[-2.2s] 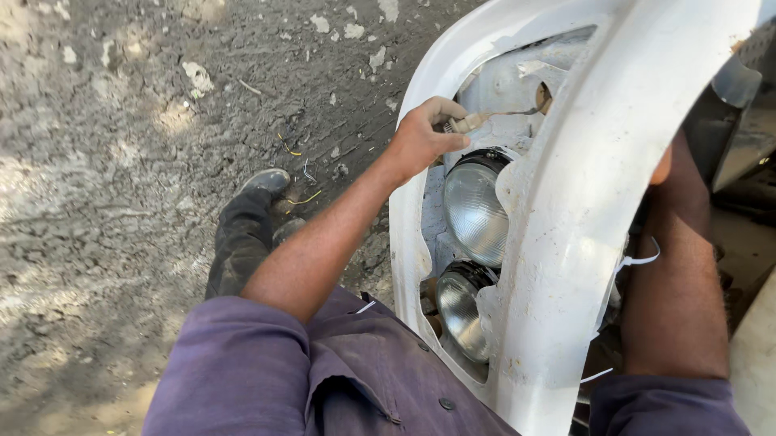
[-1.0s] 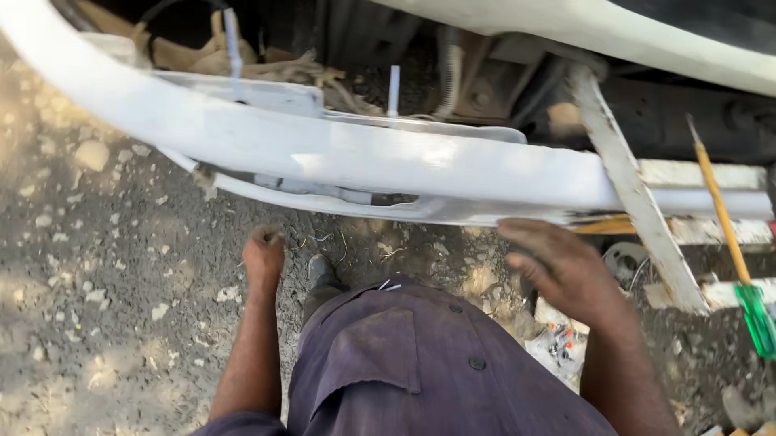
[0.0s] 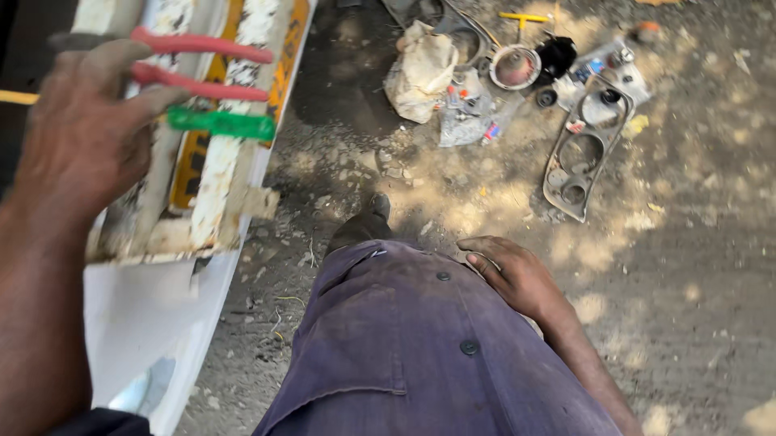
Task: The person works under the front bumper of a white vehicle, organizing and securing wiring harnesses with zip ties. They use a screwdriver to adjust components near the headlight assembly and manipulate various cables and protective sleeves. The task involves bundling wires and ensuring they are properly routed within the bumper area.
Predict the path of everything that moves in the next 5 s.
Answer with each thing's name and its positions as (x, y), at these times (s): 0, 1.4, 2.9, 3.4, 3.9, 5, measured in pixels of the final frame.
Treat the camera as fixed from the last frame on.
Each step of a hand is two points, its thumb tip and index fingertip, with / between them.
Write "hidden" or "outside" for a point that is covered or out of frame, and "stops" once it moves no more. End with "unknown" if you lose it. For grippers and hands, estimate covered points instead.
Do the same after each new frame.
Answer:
green-handled screwdriver: (164, 116) outside hidden hidden hidden hidden
red-handled pliers: (176, 61) outside hidden hidden hidden hidden
left hand: (146, 116)/(186, 94) outside outside outside outside outside
right hand: (470, 260)/(462, 245) outside outside outside outside outside

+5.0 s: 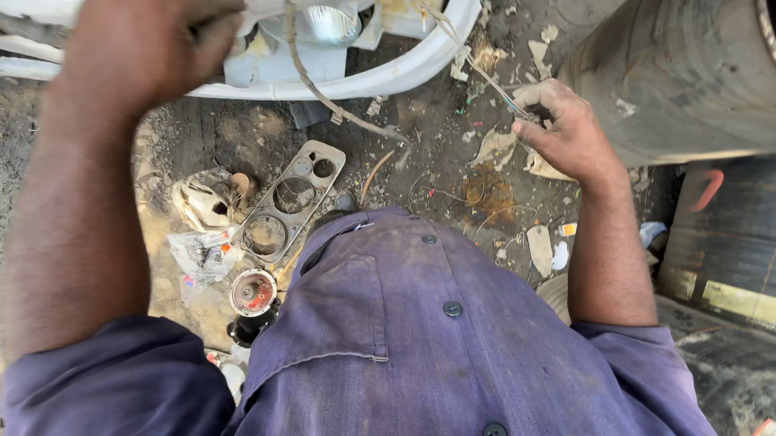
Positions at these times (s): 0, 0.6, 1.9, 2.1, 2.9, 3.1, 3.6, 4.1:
small bulb socket with wire: (533, 115) outside (407, 16) (410, 4) (409, 31) (407, 57) hidden hidden
left hand: (216, 33)/(217, 22) outside outside outside outside outside outside (106, 92)/(68, 64)
right hand: (517, 125)/(520, 107) outside (392, 19)/(395, 12) (391, 7)/outside (399, 46)/(402, 42) (396, 79)/(402, 76) (446, 20)/outside (337, 27)/outside

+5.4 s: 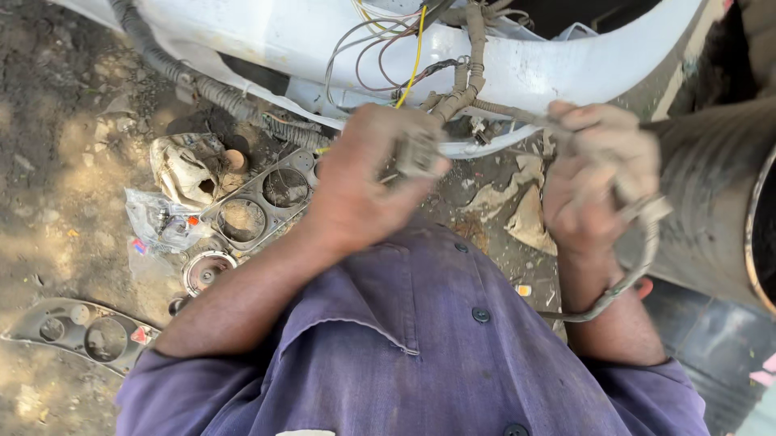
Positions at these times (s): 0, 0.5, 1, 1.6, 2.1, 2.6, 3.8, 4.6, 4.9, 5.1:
corrugated grey wiring harness: (309, 137) (306, 133) (282, 121) (243, 97) (243, 91) (265, 129) (260, 114) outside outside outside
left hand: (442, 169)/(427, 131) (390, 162)/(367, 133) (370, 151)/(342, 110) (234, 190)/(302, 58) (147, 46)/(184, 46) outside outside outside outside outside
right hand: (594, 168)/(573, 140) (374, 20)/outside (402, 18)/outside (420, 193)/(400, 85) (482, 138)/(443, 96) outside outside outside outside outside

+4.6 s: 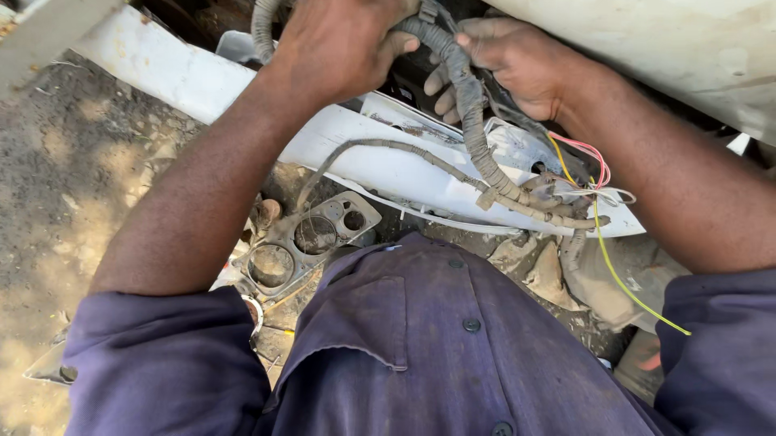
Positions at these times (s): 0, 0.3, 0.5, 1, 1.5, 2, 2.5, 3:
corrugated grey wiring harness: (451, 55) (446, 51) (448, 39) (437, 32) (386, 16) (373, 10) (408, 20) (359, 27)
left hand: (414, 47)/(412, 11) (408, 71)/(408, 21) (441, 150)/outside (382, 43)/outside (336, 60)/outside (432, 91)/(422, 102) (439, 40)/(413, 77) (324, 76)/(309, 23)
right hand: (461, 39)/(439, 58) (449, 84)/(444, 81) (450, 78)/(451, 18) (483, 95)/(475, 23) (431, 70)/outside (446, 61)/(425, 12) (463, 63)/(431, 43) (418, 86)/(424, 61)

